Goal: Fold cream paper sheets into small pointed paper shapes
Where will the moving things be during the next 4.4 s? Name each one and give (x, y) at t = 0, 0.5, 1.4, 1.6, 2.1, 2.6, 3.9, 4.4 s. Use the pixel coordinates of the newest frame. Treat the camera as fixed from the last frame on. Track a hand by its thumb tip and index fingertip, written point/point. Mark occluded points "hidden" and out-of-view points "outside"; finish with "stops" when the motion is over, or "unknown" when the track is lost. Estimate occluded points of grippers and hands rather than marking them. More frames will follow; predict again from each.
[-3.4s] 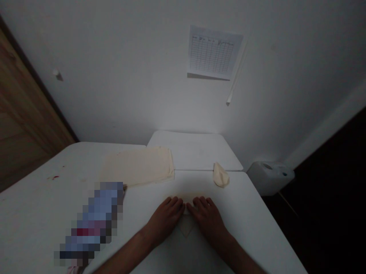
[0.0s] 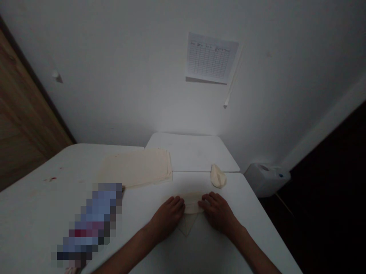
cream paper sheet: (190, 209) (188, 211) (187, 211) (185, 212) (181, 211) (177, 212) (171, 208) (172, 206)
left hand: (181, 213)/(185, 208) (181, 214)/(185, 209) (176, 215)/(183, 210) (176, 215)/(184, 210) (171, 215)/(179, 209) (167, 214)/(175, 210) (149, 226)/(165, 217) (154, 232)/(170, 215)
right hand: (206, 210)/(199, 205) (198, 218)/(191, 205) (198, 213)/(193, 209) (190, 213)/(185, 208) (186, 212)/(186, 213) (184, 213)/(178, 207) (183, 217)/(170, 208) (181, 216)/(169, 207)

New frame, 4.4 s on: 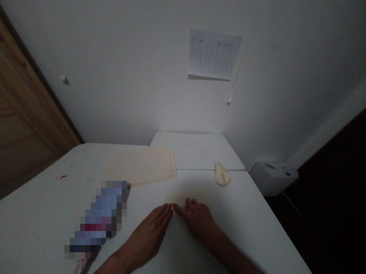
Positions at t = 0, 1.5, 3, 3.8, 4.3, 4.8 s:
cream paper sheet: (177, 203) (187, 205) (188, 205) (189, 202) stops
left hand: (159, 228)/(175, 212) (174, 207)/(177, 193) (172, 211)/(182, 209) (176, 206)/(176, 204) (174, 209)/(171, 214) (170, 208)/(173, 203)
right hand: (186, 213)/(174, 204) (200, 204)/(196, 188) (202, 207)/(198, 208) (204, 205)/(201, 198) (204, 206)/(202, 196) (205, 205)/(203, 194)

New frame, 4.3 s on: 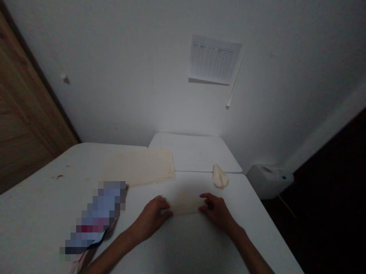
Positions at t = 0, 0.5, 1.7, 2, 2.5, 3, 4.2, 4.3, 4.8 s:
left hand: (171, 211)/(169, 215) (168, 209)/(171, 204) (168, 209)/(172, 203) (168, 209)/(172, 203) (167, 209)/(172, 203) (168, 209)/(172, 203) (168, 208)/(171, 203) (168, 208)/(172, 202) (171, 228)/(181, 215)
right hand: (202, 208)/(199, 198) (203, 207)/(200, 196) (189, 219)/(182, 214) (191, 219)/(184, 213) (192, 220)/(185, 214) (195, 220)/(187, 213) (190, 221)/(184, 214) stops

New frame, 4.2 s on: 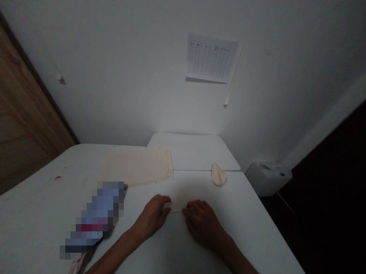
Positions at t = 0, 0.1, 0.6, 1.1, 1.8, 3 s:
left hand: (167, 207)/(170, 201) (167, 206)/(170, 201) (169, 226)/(180, 213) (167, 229)/(178, 212) (153, 230)/(160, 221) (164, 234)/(163, 213)
right hand: (188, 219)/(182, 212) (188, 218)/(182, 212) (188, 218)/(181, 212) (189, 218)/(182, 212) (189, 219)/(182, 213) (212, 216)/(205, 206)

